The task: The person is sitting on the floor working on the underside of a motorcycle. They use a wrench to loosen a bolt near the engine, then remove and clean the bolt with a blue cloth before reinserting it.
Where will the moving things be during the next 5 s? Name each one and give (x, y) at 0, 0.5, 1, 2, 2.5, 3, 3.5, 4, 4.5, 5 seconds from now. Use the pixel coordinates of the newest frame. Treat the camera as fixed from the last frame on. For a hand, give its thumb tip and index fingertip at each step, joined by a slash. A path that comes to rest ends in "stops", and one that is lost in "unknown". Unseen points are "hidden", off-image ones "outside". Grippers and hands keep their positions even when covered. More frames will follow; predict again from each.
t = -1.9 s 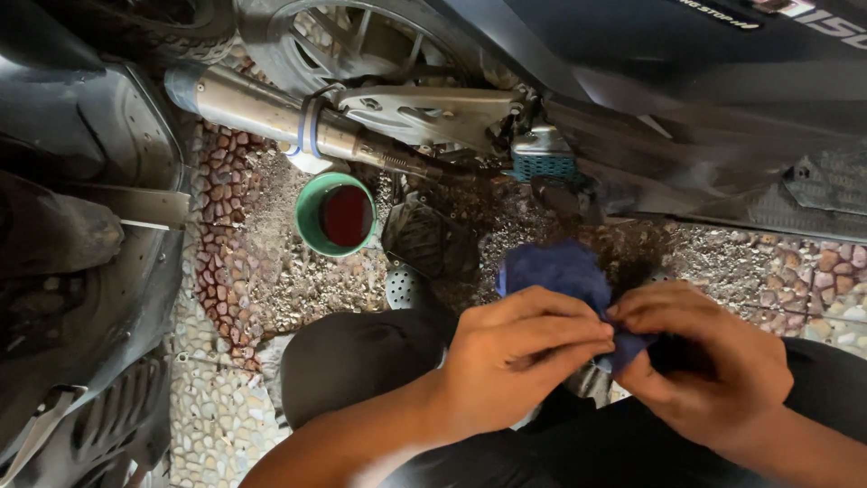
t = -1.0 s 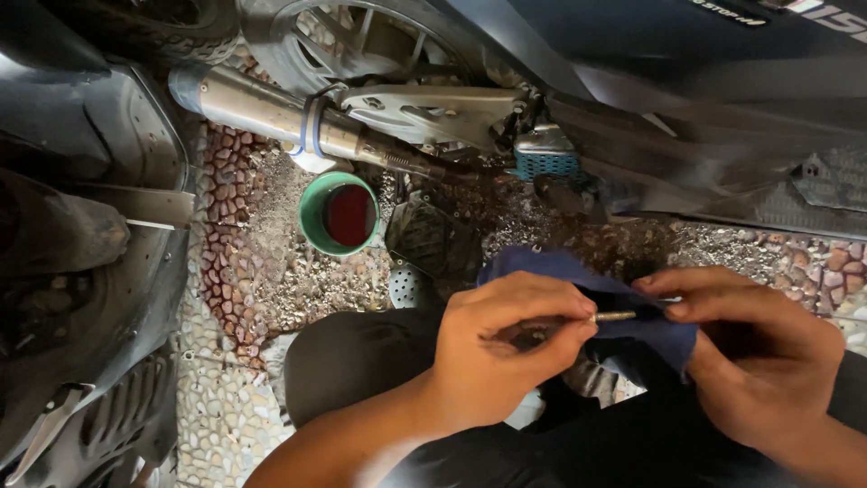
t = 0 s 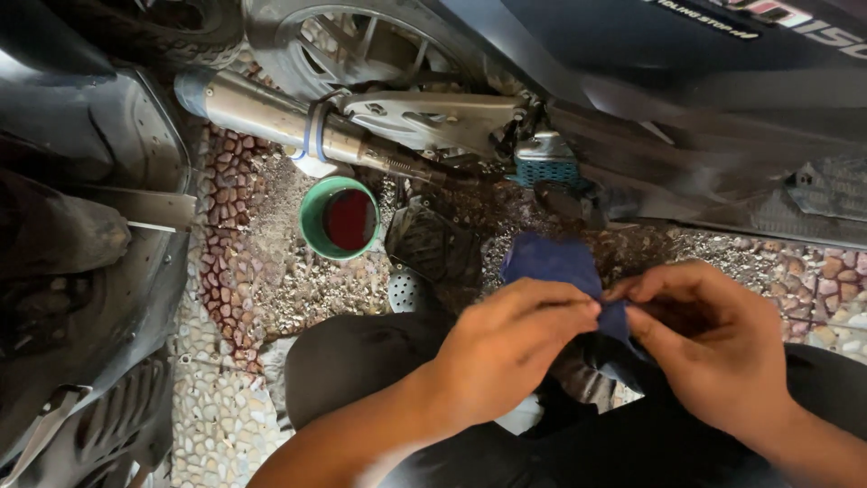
blue cloth: (562, 274) (571, 295) (605, 322) (604, 327) (591, 293) (595, 274) (590, 268) (590, 290) (582, 288) (579, 286)
small metal bolt: hidden hidden hidden hidden (589, 257) (579, 252) (576, 239) (577, 247) stops
left hand: (575, 331)/(585, 312) (581, 327)/(580, 306) (590, 330)/(602, 302) (603, 293)/(601, 298) (576, 273)/(574, 270) (571, 264)/(576, 241) (562, 258)/(569, 236) (556, 246)/(562, 236) (567, 265)/(571, 251) (565, 263)/(569, 245)
right hand: (634, 315)/(639, 293) (627, 318)/(635, 304) (621, 299)/(627, 284) (639, 284)/(646, 270) (601, 271)/(601, 253) (629, 253)/(624, 237) (619, 249)/(616, 236) (603, 268)/(600, 255) (605, 266)/(596, 257) (596, 261)/(591, 233)

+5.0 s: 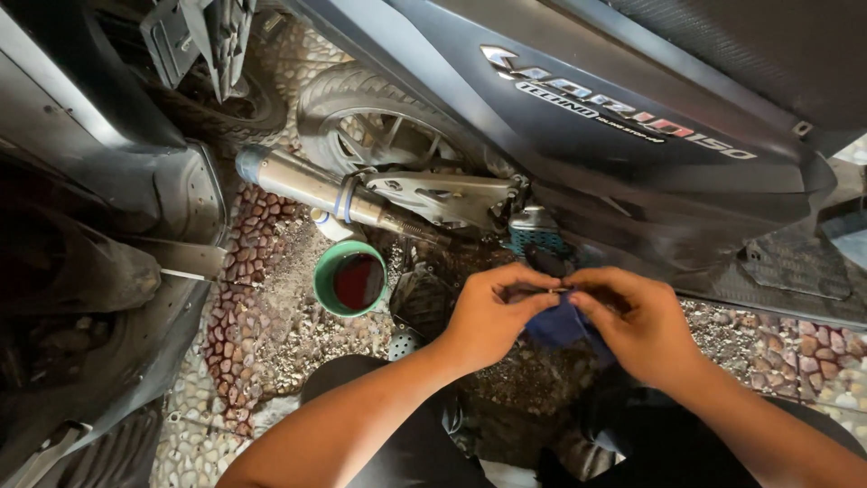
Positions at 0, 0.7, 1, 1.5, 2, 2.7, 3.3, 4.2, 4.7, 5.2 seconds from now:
blue cloth: (564, 324) (570, 331) (570, 331) (566, 336) (566, 333) (555, 343) (588, 374) (583, 350) stops
small metal bolt: (559, 290) (569, 294) (567, 298) (566, 298) (566, 298) (532, 279) (578, 316) (571, 321) (562, 329) (569, 319)
left hand: (551, 302)/(555, 288) (562, 309)/(565, 288) (557, 308)/(562, 289) (557, 312)/(563, 294) (554, 310)/(560, 294) (507, 289)/(515, 273) (555, 324)/(575, 315) (550, 316)/(565, 307) (553, 319)/(569, 310) (567, 343)/(569, 298)
right hand: (577, 303)/(573, 280) (590, 303)/(586, 290) (587, 310)/(584, 294) (587, 313)/(582, 299) (585, 313)/(581, 295) (599, 313)/(585, 310) (588, 322)/(579, 318) (586, 329)/(582, 308) (580, 334)/(576, 313) (582, 319)/(579, 303)

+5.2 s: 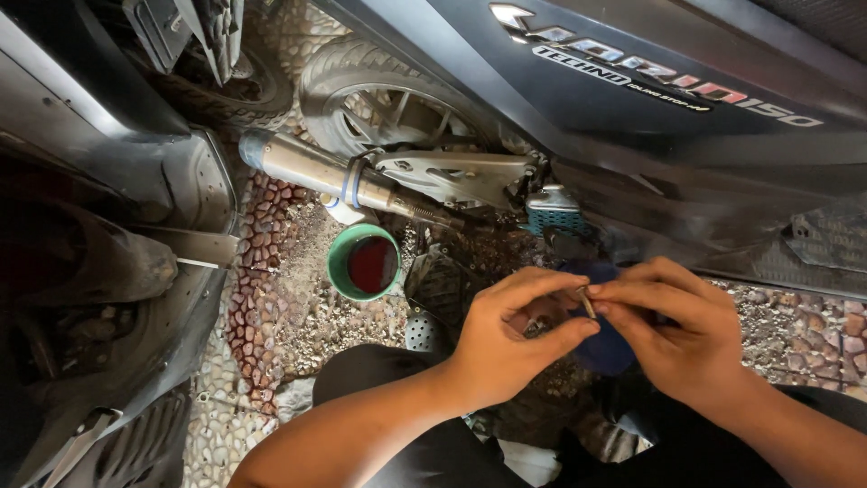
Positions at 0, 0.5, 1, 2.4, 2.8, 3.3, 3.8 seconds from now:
blue cloth: (601, 332) (572, 333) (561, 346) (564, 369) stops
small metal bolt: (588, 304) (564, 278) (522, 239) (533, 232) (560, 242) (603, 275) (620, 295)
dark-handled paintbrush: hidden hidden hidden hidden hidden (822, 303) (790, 329)
left hand: (585, 330)/(588, 283) (565, 299)/(561, 254) (524, 256)/(528, 220) (537, 251)/(531, 210) (544, 253)/(568, 224) (581, 292)/(588, 272) (597, 304)/(607, 283)
right hand: (602, 304)/(598, 287) (585, 295)/(583, 278) (557, 329)/(561, 326) (516, 341)/(515, 338) (579, 330)/(553, 329) (777, 306)/(779, 279) (764, 322)/(789, 291)

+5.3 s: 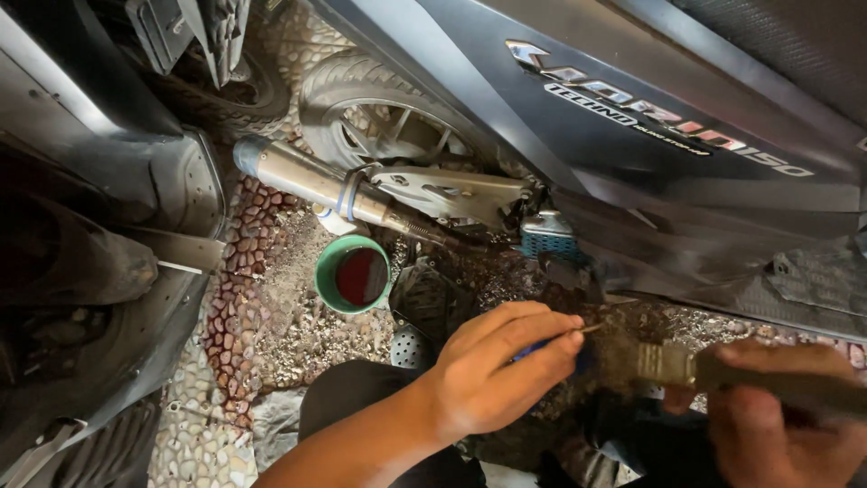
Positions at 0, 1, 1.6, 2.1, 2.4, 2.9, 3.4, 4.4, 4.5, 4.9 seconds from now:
small metal bolt: (589, 328) hidden (566, 306) (582, 326) (580, 334) (581, 325) (570, 339) (564, 329) (565, 328) (550, 316)
dark-handled paintbrush: (718, 371) (629, 380) (698, 366) (659, 329) (659, 327) (656, 325) (713, 380) (708, 398) (718, 381) (713, 365)
left hand: (570, 357)/(571, 335) (557, 329)/(549, 311) (548, 323)/(538, 310) (572, 347)/(568, 319) (575, 354)/(595, 313) (579, 356)/(583, 301) (573, 368)/(571, 312) (555, 354)/(569, 304) (549, 347)/(570, 292) (518, 322)/(548, 305)
right hand: (727, 368)/(729, 354) (617, 420)/(630, 391) (661, 392)/(667, 360) (698, 298)/(658, 301) (685, 294)/(645, 300) (701, 296)/(659, 296) (710, 389)/(715, 362) (717, 403)/(702, 388) (748, 393)/(725, 375) (754, 375)/(731, 352)

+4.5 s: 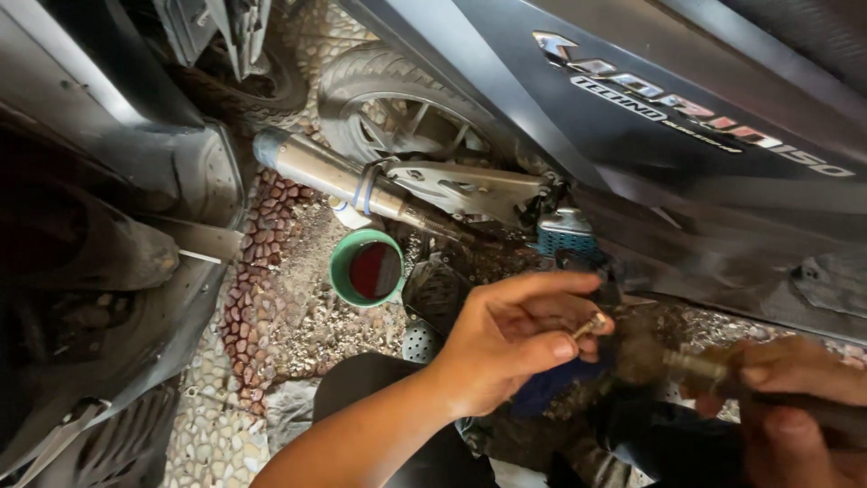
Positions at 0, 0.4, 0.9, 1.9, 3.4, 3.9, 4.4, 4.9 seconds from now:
small metal bolt: (587, 327) (572, 314) (571, 314) (594, 341) (589, 333) (614, 354) (612, 363) (606, 359)
dark-handled paintbrush: (742, 386) (736, 370) (739, 373) (756, 371) (732, 358) (729, 343) (730, 389) (731, 394)
left hand: (570, 345)/(593, 290) (539, 318)/(570, 302) (540, 308)/(561, 308) (589, 372)/(577, 273) (594, 361)/(568, 277) (608, 381)/(581, 295) (601, 375)/(622, 332) (603, 375)/(609, 331)
right hand: (774, 400)/(750, 380) (780, 381)/(755, 357) (798, 384)/(762, 351) (766, 395)/(752, 374) (723, 363)/(716, 347) (717, 348)/(702, 329) (714, 384)/(708, 368) (742, 393)/(730, 390)

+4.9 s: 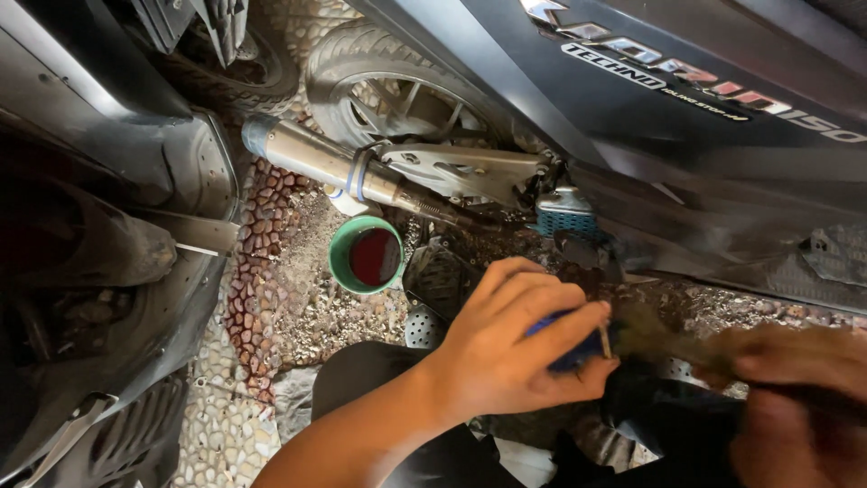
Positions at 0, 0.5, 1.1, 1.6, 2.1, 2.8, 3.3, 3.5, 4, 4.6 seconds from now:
small metal bolt: (604, 340) (601, 337) (606, 347) (600, 345) (622, 349) (605, 346) (590, 314) (594, 307) (593, 302) hidden
dark-handled paintbrush: (738, 371) (738, 362) (749, 364) (743, 367) (749, 339) (741, 373) (738, 365) (744, 368) (728, 374) hidden
left hand: (602, 357)/(607, 311) (598, 362)/(598, 312) (602, 374)/(603, 324) (597, 370)/(598, 322) (613, 372)/(620, 320) (601, 364)/(629, 316) (586, 333)/(615, 298) (589, 332)/(603, 287) (581, 328)/(580, 252) (541, 282)/(555, 270)
right hand: (750, 370)/(738, 368) (765, 368)/(760, 352) (806, 385)/(784, 364) (746, 370)/(727, 353) (734, 342)/(708, 326) (686, 376)/(684, 348) (706, 363)/(704, 337) (747, 369)/(748, 347) (705, 363)/(699, 344) (532, 309)/(532, 305)

